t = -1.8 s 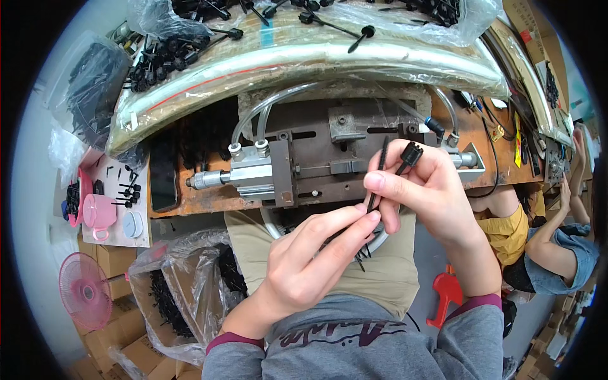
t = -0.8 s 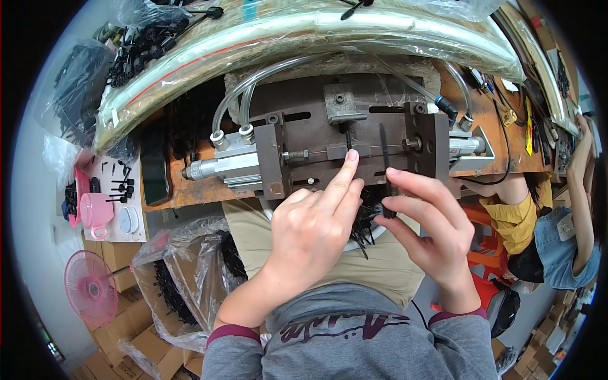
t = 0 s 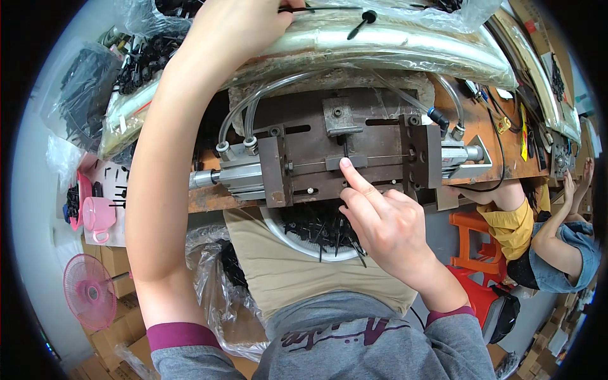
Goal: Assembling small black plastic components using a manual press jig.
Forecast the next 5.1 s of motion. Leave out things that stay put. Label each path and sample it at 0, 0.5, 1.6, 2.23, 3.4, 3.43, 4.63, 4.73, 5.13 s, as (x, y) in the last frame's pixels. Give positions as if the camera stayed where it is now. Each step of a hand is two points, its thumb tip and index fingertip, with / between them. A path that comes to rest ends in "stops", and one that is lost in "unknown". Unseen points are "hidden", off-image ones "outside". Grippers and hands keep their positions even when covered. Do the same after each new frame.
black plastic wand with cap: (309, 9) (345, 164) (345, 152) hidden hidden hidden hidden hidden hidden
black plastic wand with cap: (361, 25) (361, 25) (383, 165) (346, 152) hidden hidden hidden hidden hidden
black plastic wand with cap: hidden hidden hidden hidden (403, 167) (391, 180) (327, 190) (334, 195) (349, 225)
black plastic wand with cap: hidden hidden hidden hidden (397, 154) (390, 161) (347, 152) (348, 171) hidden
left hand: (288, 11)/(299, 4) (335, 216)/(343, 185) (336, 189)/(335, 165) outside (361, 207)/(365, 162) (358, 212)/(363, 168) (321, 250)/(325, 226) (323, 256)/(330, 233) (332, 278)/(339, 257)
right hand: (357, 208)/(356, 203) (389, 22)/(383, 7) (385, 209)/(390, 190) (357, 211)/(356, 202) (363, 206)/(382, 179) (365, 209)/(380, 185) (362, 214)/(357, 199) (359, 218)/(357, 204) (360, 190)/(345, 191)

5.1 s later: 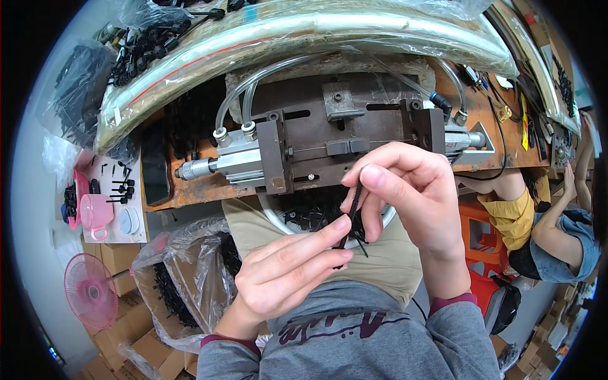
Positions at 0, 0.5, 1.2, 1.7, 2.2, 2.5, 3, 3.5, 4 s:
black plastic wand with cap: (352, 211) (355, 219) (350, 142) (348, 137) (348, 160) hidden hidden hidden hidden
black plastic wand with cap: hidden hidden hidden (279, 5) (328, 11) (340, 197) (350, 231) (356, 196) (348, 137)
left hand: (336, 267)/(343, 245) (336, 274)/(342, 253) (351, 203)/(353, 186) (350, 198)/(352, 183) (355, 221)/(355, 188) (298, 195)/(318, 176) (330, 198)/(343, 198) (344, 214)/(352, 202) (343, 232)/(348, 219)
right hand: (365, 174)/(348, 175) (365, 188)/(357, 190) outside (286, 5)/outside (339, 60)/(343, 36) (359, 246)/(352, 231) (361, 268)/(359, 258) (369, 246)/(366, 231) (364, 205)/(359, 186)

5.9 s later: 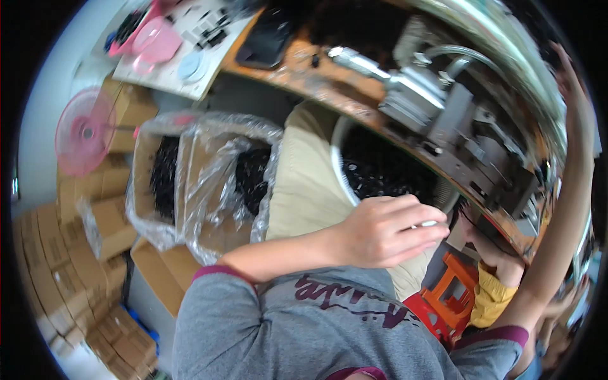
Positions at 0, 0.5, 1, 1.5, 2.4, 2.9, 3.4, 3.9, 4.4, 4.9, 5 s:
black plastic wand with cap: hidden hidden (503, 206) (475, 161) (481, 149) hidden hidden hidden hidden hidden hidden
black plastic wand with cap: hidden hidden hidden (517, 191) (506, 225) (483, 170) (475, 149) (474, 149) hidden hidden hidden
black plastic wand with cap: hidden hidden (514, 225) (519, 236) (528, 236) (527, 234) (527, 240) (488, 199) (473, 148) (475, 147) (478, 152)
left hand: (426, 241)/(444, 231) (447, 208)/(481, 196) (464, 242)/(493, 188) (447, 210)/(468, 192) (454, 197)/(465, 184) (448, 206)/(473, 195) (446, 192)/(461, 180) (444, 193)/(459, 182) (477, 164)/(492, 148) (531, 58)/(532, 55) (534, 64)/(537, 58)

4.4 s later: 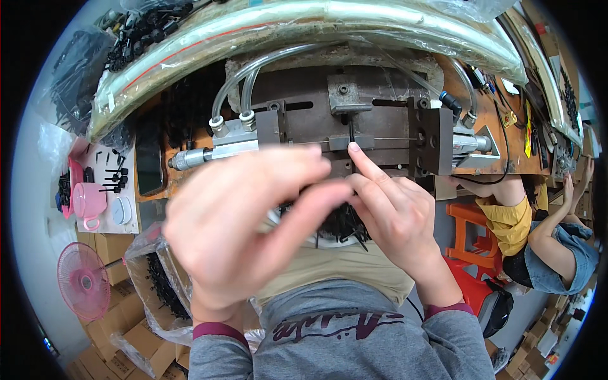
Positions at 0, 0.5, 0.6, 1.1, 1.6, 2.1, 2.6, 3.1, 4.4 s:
black plastic wand with cap: hidden outside outside outside (218, 119) (255, 163) (265, 170) (284, 176) (346, 134)
left hand: (318, 180)/(313, 156) outside outside (318, 32)/(323, 8) (256, 189)/(238, 163) (282, 225)/(265, 206) (287, 225)/(270, 209) (302, 229)/(292, 215) (351, 198)/(352, 181)
right hand: (357, 194)/(361, 184) (354, 197)/(358, 182) (356, 196)/(364, 175) outside unknown

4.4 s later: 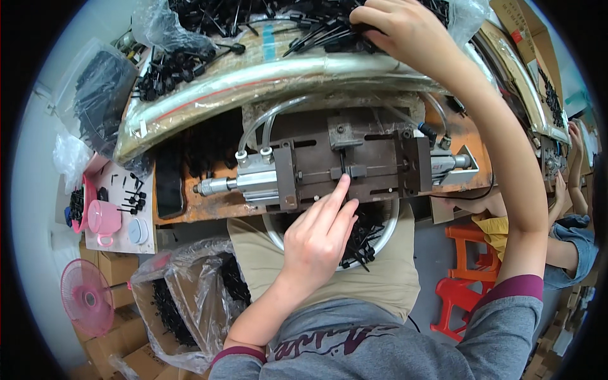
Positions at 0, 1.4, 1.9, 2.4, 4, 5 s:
black plastic wand with cap: hidden hidden hidden hidden (402, 185) (347, 163)
right hand: (372, 32)/(364, 25) (373, 118)/(367, 100) (366, 52)/(367, 31) (369, 26)/(362, 12) (425, 142)/(409, 138) (383, 37)/(378, 27)

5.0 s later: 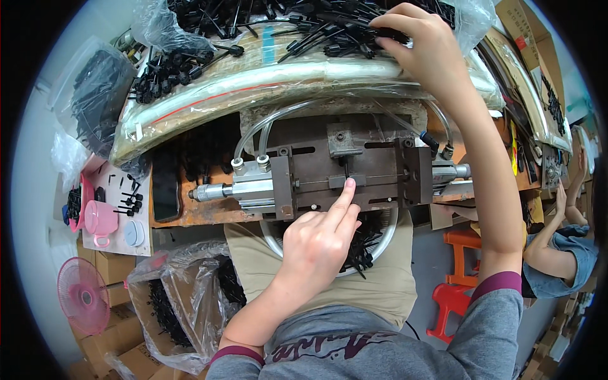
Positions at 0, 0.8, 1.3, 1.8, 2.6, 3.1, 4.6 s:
black plastic wand with cap: hidden (341, 188) (330, 198) (334, 215) (288, 242) (230, 250) hidden
black plastic wand with cap: hidden (366, 197) (348, 178) (346, 174) hidden hidden hidden
left hand: (352, 226)/(351, 212) (346, 234)/(351, 214) (333, 244)/(338, 227) (327, 260)/(335, 242) (292, 276)/(287, 267) (250, 275)/(230, 269) (302, 33)/(308, 22)
right hand: (388, 40)/(382, 30) (368, 237)/(366, 212) (354, 231)/(354, 216) (356, 226)/(354, 213) outside unknown

